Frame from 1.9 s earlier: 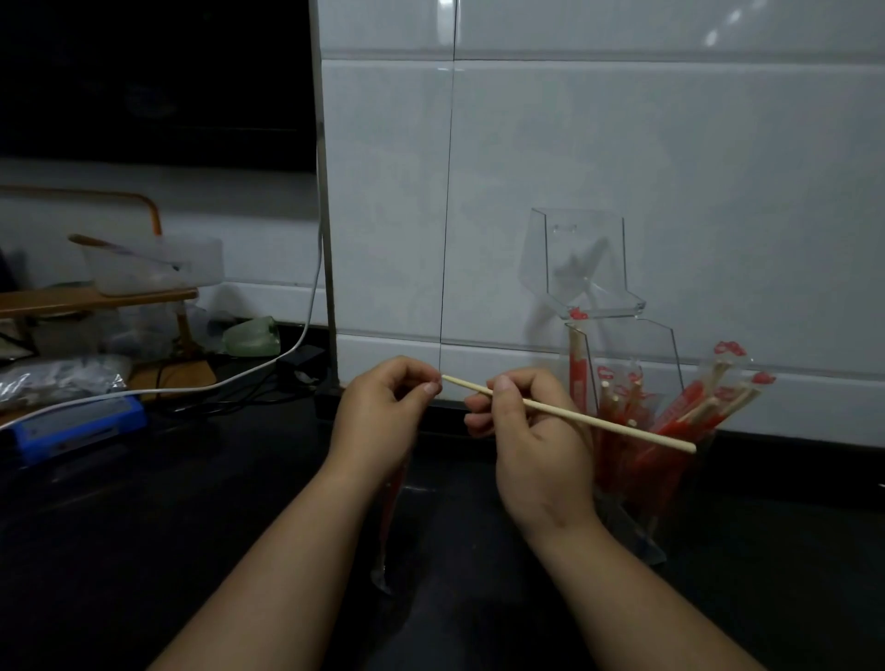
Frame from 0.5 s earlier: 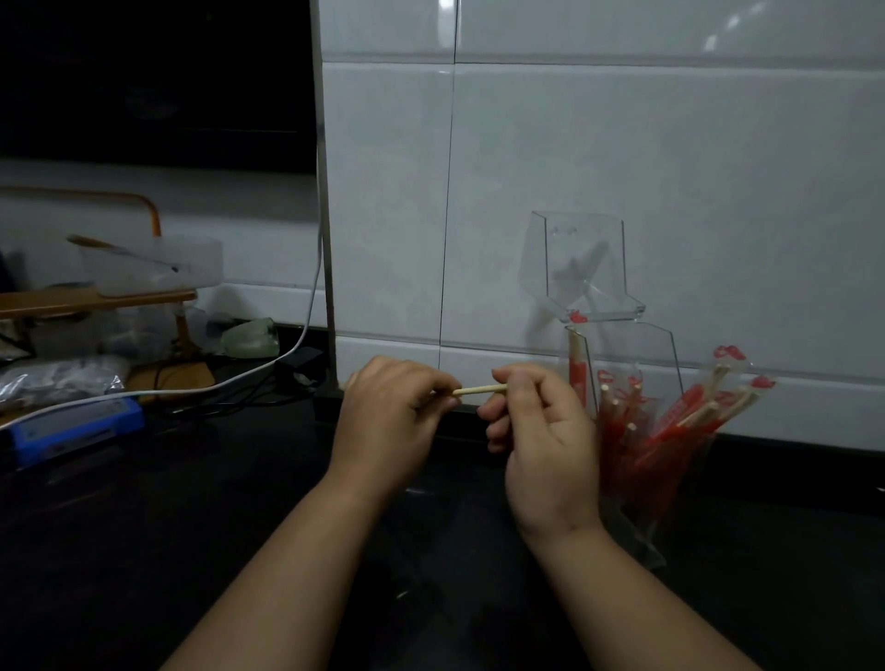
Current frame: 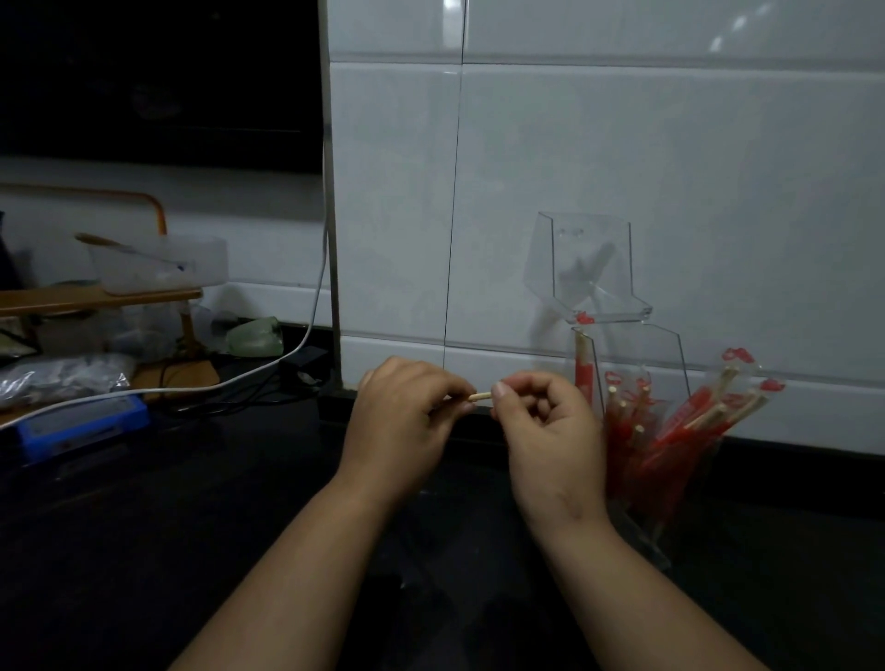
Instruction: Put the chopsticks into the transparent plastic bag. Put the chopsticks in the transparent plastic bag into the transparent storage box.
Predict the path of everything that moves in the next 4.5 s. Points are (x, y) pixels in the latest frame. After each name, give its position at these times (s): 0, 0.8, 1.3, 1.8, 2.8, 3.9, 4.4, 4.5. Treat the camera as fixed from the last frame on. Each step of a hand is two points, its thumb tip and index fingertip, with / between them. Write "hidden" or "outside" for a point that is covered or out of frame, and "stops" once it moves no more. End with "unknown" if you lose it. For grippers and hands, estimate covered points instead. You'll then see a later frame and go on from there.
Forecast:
wooden chopstick: (478, 397) (408, 427) (416, 410) (430, 417) (825, 184) hidden hidden hidden
clear and red plastic chopstick sleeve: hidden (411, 429) (419, 411) (432, 418) (838, 172) hidden hidden hidden
transparent storage box with hinged lid: (640, 450) (640, 450) (640, 450) (640, 450) (640, 450) (583, 453) (546, 448) (531, 446)
bundle of red-wrapped chopsticks: (657, 452) (657, 452) (657, 452) (657, 452) (657, 452) (585, 446) (552, 441) (538, 440)
left hand: (472, 402)/(470, 395) (337, 336)/(335, 328) (328, 350)/(326, 342) (375, 351)/(377, 340) (570, 444)/(552, 388) (571, 501)/(531, 366) (510, 489)/(496, 398) (512, 414)/(488, 377)
right hand: (496, 385)/(500, 389) (495, 399)/(494, 406) (470, 427)/(465, 437) (445, 432)/(445, 440) (741, 248)/(759, 242) (653, 311)/(630, 309) (619, 314)/(580, 353) (628, 313)/(569, 348)

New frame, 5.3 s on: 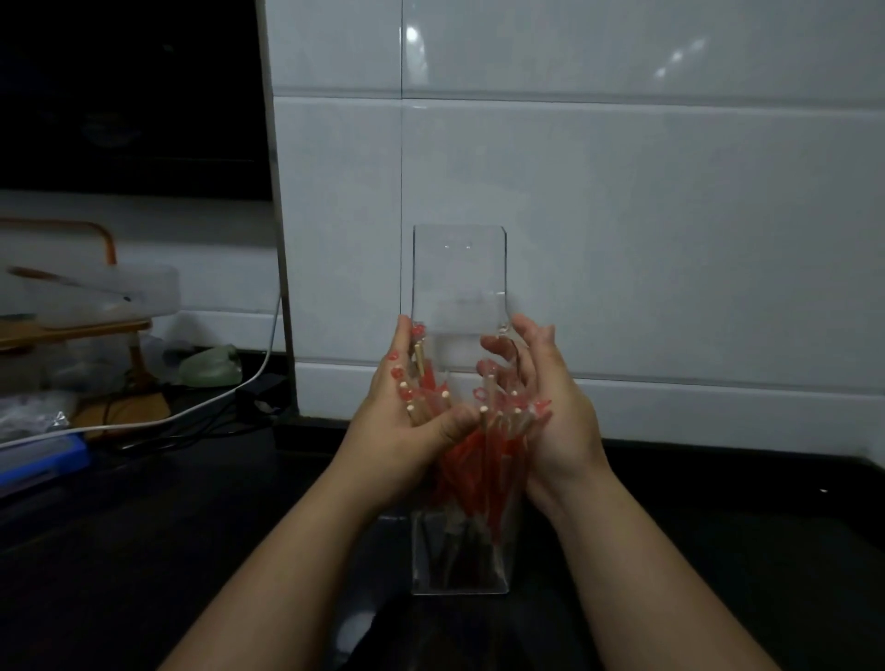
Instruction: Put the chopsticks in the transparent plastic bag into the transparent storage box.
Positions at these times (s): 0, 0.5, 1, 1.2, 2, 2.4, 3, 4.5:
transparent storage box with hinged lid: (463, 468) (465, 474) (465, 474) (463, 471) (461, 467) (447, 467) (453, 466) (446, 461)
bundle of red-wrapped chopsticks: (470, 463) (466, 468) (464, 463) (465, 460) (465, 461) (452, 463) (452, 459) (445, 458)
left hand: (486, 408)/(403, 310) (496, 415)/(445, 313) (479, 387)/(447, 311) (475, 388)/(429, 299) (469, 382)/(461, 353) (471, 385)/(466, 373) (429, 451)/(456, 391) (430, 422)/(412, 324)
right hand: (536, 328)/(498, 321) (521, 324)/(511, 309) (520, 329)/(520, 300) (517, 333)/(520, 303) (522, 321)/(479, 319) (488, 350)/(486, 307) (494, 359)/(494, 318) (498, 347)/(481, 318)

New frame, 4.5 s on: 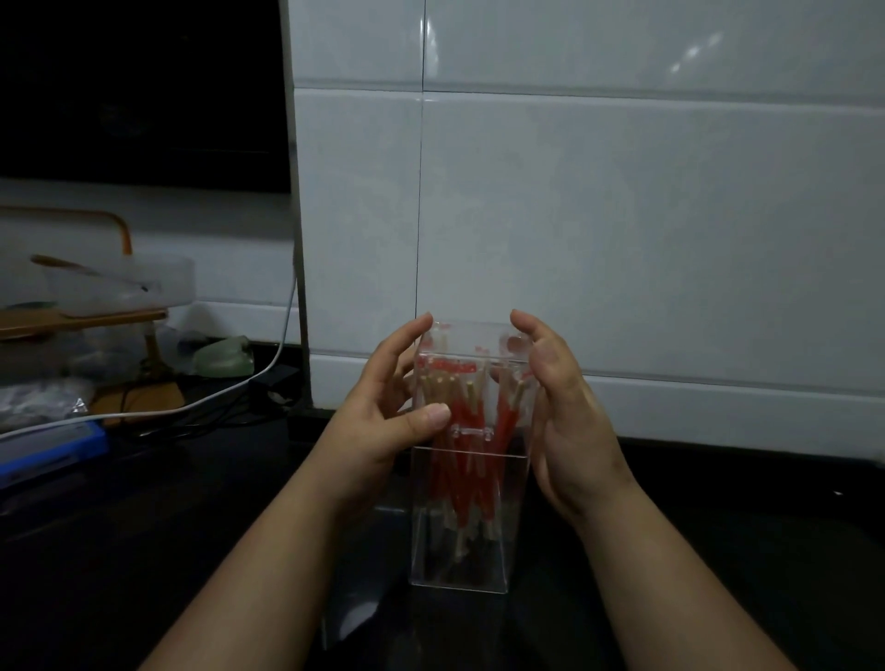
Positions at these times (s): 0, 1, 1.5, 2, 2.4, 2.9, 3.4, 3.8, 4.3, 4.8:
transparent storage box with hinged lid: (469, 454) (470, 429) (463, 416) (462, 415) (462, 415) (474, 433) (480, 445) (492, 459) stops
bundle of red-wrapped chopsticks: (469, 451) (467, 426) (461, 414) (461, 413) (461, 413) (474, 429) (475, 441) (485, 463) (485, 462) (476, 458)
left hand: (451, 415)/(432, 318) (451, 474)/(455, 404) (463, 450)/(450, 392) (407, 375)/(375, 314) (408, 377)/(378, 318) (469, 447)/(425, 359) (483, 472)/(438, 346) (487, 489)/(441, 337) (492, 486)/(443, 333) (461, 435)/(432, 349)
right hand: (521, 342)/(501, 313) (483, 477)/(472, 412) (454, 451)/(467, 406) (504, 371)/(542, 314) (492, 377)/(538, 316) (480, 410)/(511, 343) (497, 395)/(508, 324) (594, 316)/(580, 333) (626, 327)/(529, 291) (497, 419)/(491, 362)

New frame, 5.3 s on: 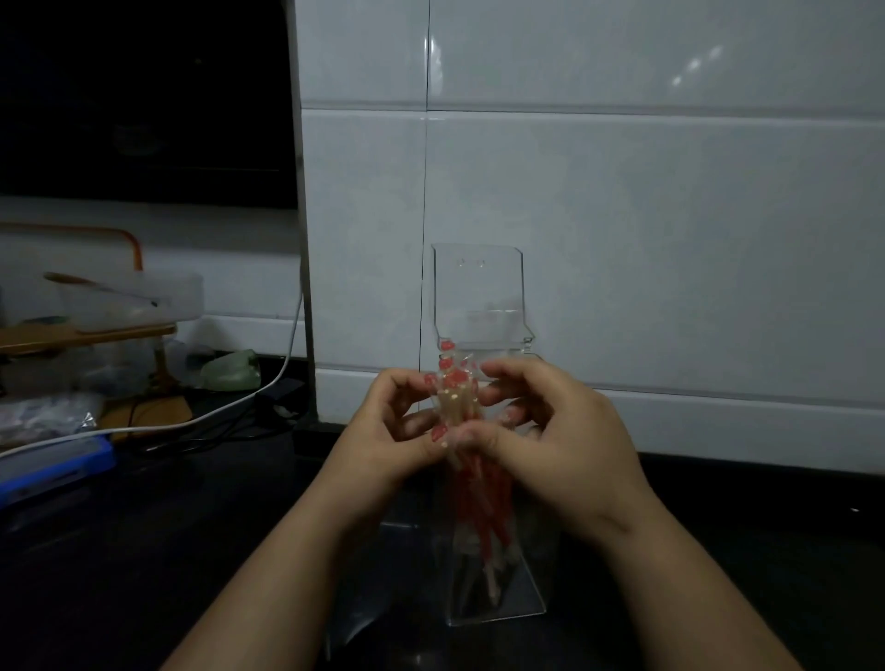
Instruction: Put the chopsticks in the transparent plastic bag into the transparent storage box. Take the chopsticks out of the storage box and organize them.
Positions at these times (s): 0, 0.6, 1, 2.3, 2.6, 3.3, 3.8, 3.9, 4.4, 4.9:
transparent storage box with hinged lid: (498, 487) (498, 487) (498, 485) (522, 471) (540, 471) (553, 476) (590, 479) stops
bundle of red-wrapped chopsticks: (478, 479) (481, 478) (488, 480) hidden hidden (574, 389) (489, 414) (491, 415) (435, 499) (427, 495)
left hand: (466, 444)/(439, 393) (461, 451)/(441, 387) (454, 454)/(438, 387) (511, 515)/(468, 391) (524, 510)/(477, 391) (554, 507)/(534, 432) (530, 523)/(537, 452) (504, 554)/(510, 456) (362, 371)/(394, 376) (459, 420)/(439, 378)
right hand: (447, 434)/(475, 368) (449, 397)/(451, 376) (428, 411)/(427, 402) unknown

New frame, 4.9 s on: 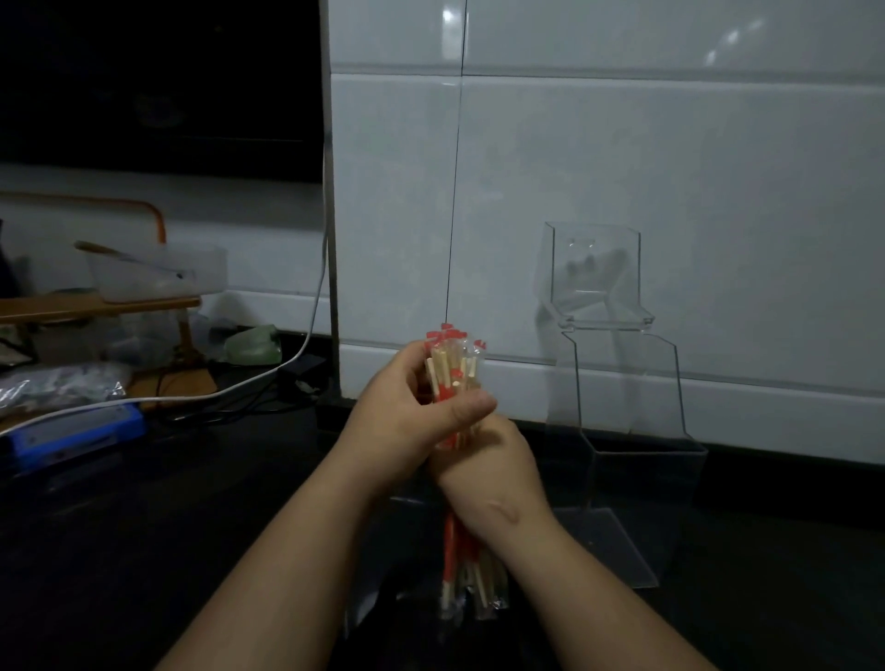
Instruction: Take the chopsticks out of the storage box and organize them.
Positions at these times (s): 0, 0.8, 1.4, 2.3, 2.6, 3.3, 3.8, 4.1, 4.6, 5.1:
bundle of red-wrapped chopsticks: (462, 470) (424, 444) (426, 439) (402, 418) (437, 440) (452, 451) (432, 451) (414, 456) (406, 475) (410, 480)
smaller bundle of red-wrapped chopsticks: hidden hidden hidden hidden hidden hidden (477, 451) (489, 440) (513, 454) (532, 456)
left hand: (495, 397)/(472, 354) (435, 353)/(418, 345) (375, 363)/(375, 378) (400, 338)/(398, 350) (487, 394)/(462, 376) (481, 439)/(491, 403) (450, 407)/(453, 394) (435, 404)/(432, 394) (429, 429)/(430, 409) (433, 429)/(428, 406)
right hand: (420, 429)/(415, 430) (403, 497)/(431, 489) (493, 404)/(456, 423) (471, 412)/(454, 428) (498, 380)/(476, 373) (490, 377)/(492, 366) (435, 448)/(435, 449) (471, 440)/(458, 455) (494, 433)/(513, 410) (518, 431)/(520, 411)

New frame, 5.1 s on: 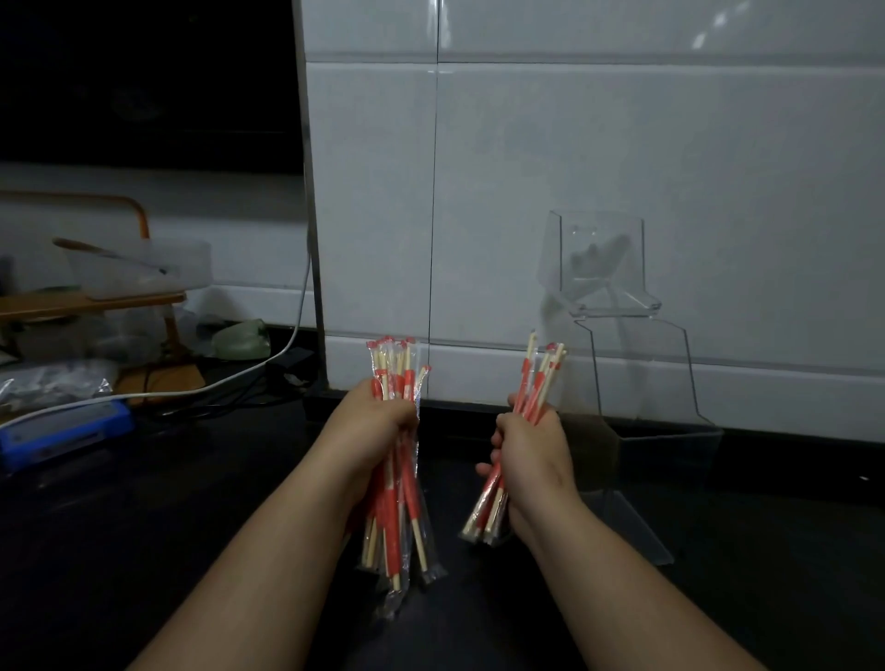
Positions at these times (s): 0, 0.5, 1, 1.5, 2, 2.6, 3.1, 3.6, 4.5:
bundle of red-wrapped chopsticks: (394, 466) (398, 471) (395, 533) (395, 546) (382, 543) stops
smaller bundle of red-wrapped chopsticks: (514, 440) (520, 441) (491, 468) (493, 450) (459, 428) (428, 416) (427, 413) (441, 401) (432, 478)
left hand: (417, 416)/(412, 394) (419, 424)/(412, 402) (427, 474)/(393, 394) (435, 505)/(409, 423) (434, 340)/(461, 365) (409, 346)/(422, 354) (384, 346)/(397, 366) (436, 360)/(454, 382) (488, 464)/(481, 470)
right hand: (501, 416)/(502, 396) (503, 414)/(497, 401) (462, 444)/(454, 439) (471, 435)/(454, 428) (430, 458)/(429, 456) (418, 458)/(439, 471) (493, 402)/(488, 413) (532, 388)/(509, 396) (494, 364)/(468, 384)

